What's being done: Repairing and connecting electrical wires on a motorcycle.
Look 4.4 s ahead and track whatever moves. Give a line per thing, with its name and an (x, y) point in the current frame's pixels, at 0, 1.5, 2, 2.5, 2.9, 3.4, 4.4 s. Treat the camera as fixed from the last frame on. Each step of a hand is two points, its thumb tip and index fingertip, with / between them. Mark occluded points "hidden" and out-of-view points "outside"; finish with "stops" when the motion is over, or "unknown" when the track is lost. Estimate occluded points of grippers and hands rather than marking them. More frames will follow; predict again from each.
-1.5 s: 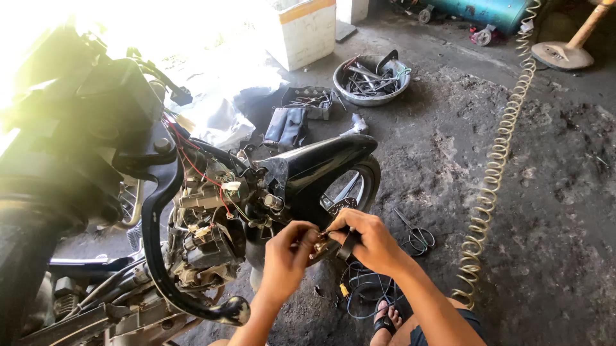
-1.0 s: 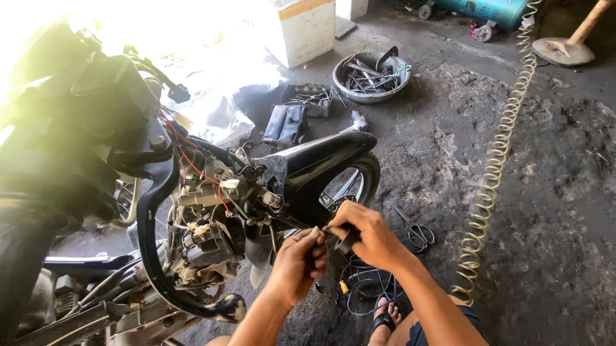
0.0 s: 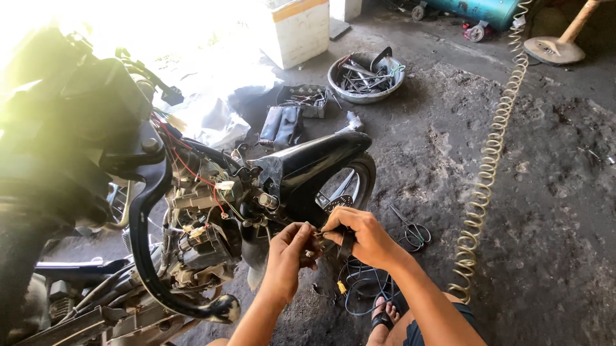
roll of black electrical tape: (347, 244) (348, 246) (311, 282) (259, 304) (224, 307) (223, 287) (200, 201)
length of thin black wire: (319, 232) (294, 234) (277, 264) (244, 265) (220, 270) (218, 246) (165, 235)
red wire bundle with white connector: (204, 179) (204, 179) (204, 179) (204, 179) (204, 179) (204, 179) (189, 202)
left hand: (306, 226)/(315, 234) (256, 228)/(257, 224) (261, 249)/(260, 246) (178, 258)/(192, 254) (169, 253)/(163, 248) (200, 239)/(200, 236) (152, 253)/(140, 245)
right hand: (327, 235)/(330, 229) (327, 238)/(321, 234) (290, 275)/(287, 273) (238, 285)/(239, 289) (206, 291)/(210, 288) (205, 270)/(203, 259) (178, 192)/(179, 192)

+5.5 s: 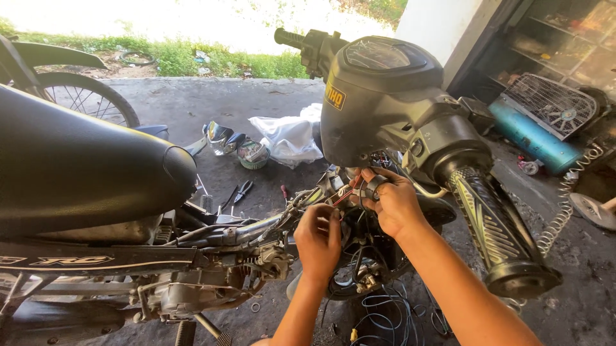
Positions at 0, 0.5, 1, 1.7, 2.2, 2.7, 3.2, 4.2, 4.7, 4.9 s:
roll of black electrical tape: (374, 186) (374, 191) (379, 192) (376, 190) (375, 189) (376, 188) (380, 197) outside outside outside
large metal scissors: (435, 313) (435, 313) (435, 313) (435, 313) (435, 313) (435, 313) (435, 313) (435, 313) (435, 313) (437, 287)
length of thin black wire: (346, 209) (366, 213) (361, 214) (336, 221) (333, 224) (333, 227) (343, 229) (390, 267) (402, 264) (407, 263)
red wire bundle with white connector: (346, 192) (346, 199) (350, 201) (344, 204) (345, 204) (346, 205) (350, 201) hidden hidden hidden
left hand: (337, 211)/(332, 211) (368, 222)/(365, 214) (362, 232)/(358, 222) (327, 228)/(330, 226) (327, 228)/(329, 227) (329, 229)/(331, 228) (333, 241)/(334, 242) (379, 272)/(379, 269) unknown
right hand: (366, 172)/(360, 172) (366, 175)/(360, 176) (368, 178)/(361, 176) (365, 177)/(359, 176) (365, 175)/(358, 175) (366, 175)/(359, 174) (372, 184)/(365, 182) outside (442, 311)/(445, 305) (443, 299)/(446, 295)

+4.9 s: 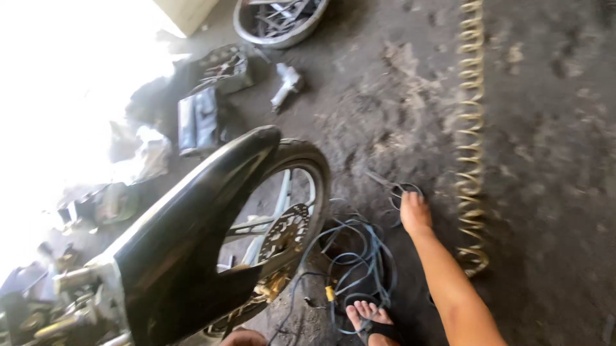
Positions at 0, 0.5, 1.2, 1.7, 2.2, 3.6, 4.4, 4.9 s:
large metal scissors: (396, 189) (402, 231) outside outside outside outside stops
length of thin black wire: outside (259, 337) outside outside outside outside outside outside
right hand: (406, 203)/(407, 195) (392, 254)/(401, 251) outside outside outside outside outside outside

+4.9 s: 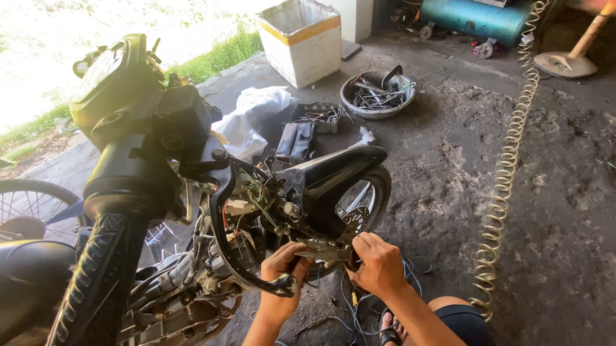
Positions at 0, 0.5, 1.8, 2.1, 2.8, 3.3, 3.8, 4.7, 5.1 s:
large metal scissors: (333, 254) (332, 253) (355, 240) (350, 245) (336, 247) (367, 230) (354, 239) (329, 252) (330, 252)
length of thin black wire: (308, 256) (307, 256) (331, 253) (325, 254) (316, 253) (320, 246) (320, 246) (306, 253) (305, 253)
left hand: (311, 257)/(311, 251) (312, 257)/(311, 251) (328, 257)/(331, 250) (320, 252)/(322, 245) (314, 249)/(311, 244) (302, 248)/(305, 240) (307, 245)/(309, 241) (307, 251)/(309, 245) (304, 252)/(307, 247)
right hand: (341, 258)/(357, 248) (347, 257)/(356, 246) (344, 252)/(340, 255) (337, 261)/(330, 267) (319, 274)/(317, 271) (338, 250)/(340, 248) (336, 248)/(343, 254) (327, 271)/(353, 253) (334, 261)/(354, 252)

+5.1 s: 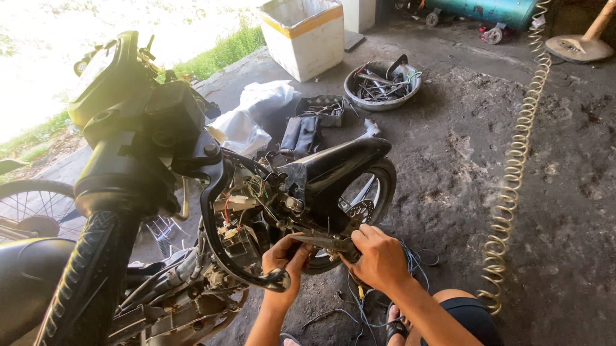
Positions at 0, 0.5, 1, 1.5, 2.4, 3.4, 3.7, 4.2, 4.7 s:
left hand: (307, 244)/(310, 239) (307, 242)/(311, 237) (304, 242)/(309, 240) (306, 239)/(312, 240) (298, 244)/(304, 247) (302, 245)/(305, 254) (309, 246)/(312, 242) (317, 246)/(316, 241) (320, 243)/(318, 239)

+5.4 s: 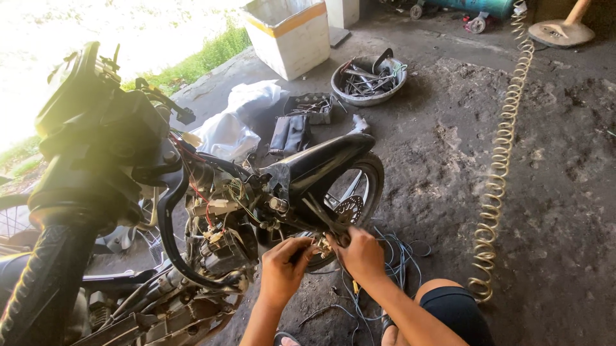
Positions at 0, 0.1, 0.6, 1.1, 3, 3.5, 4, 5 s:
large metal scissors: (329, 223) (337, 235) (325, 265) (314, 294) (358, 294) (336, 274) hidden hidden
length of thin black wire: (315, 244) (315, 244) (308, 248) (277, 245) hidden hidden hidden hidden
red wire bundle with white connector: (207, 205) (207, 205) (207, 205) (207, 205) hidden (193, 204) (187, 201) (187, 200)
left hand: (313, 247)/(309, 242) (312, 249)/(310, 240) (307, 250)/(306, 243) (275, 250)/(279, 240) (211, 205)/(211, 196) (202, 205)/(208, 203) (197, 207)/(202, 201) (202, 207)/(205, 195)
right hand: (326, 238)/(345, 240) (324, 247)/(335, 260) (325, 319)/(338, 315) (305, 281)/(311, 279) (324, 313)/(328, 298) (307, 273)/(308, 252) (280, 246)/(271, 230) (283, 177)/(283, 159)

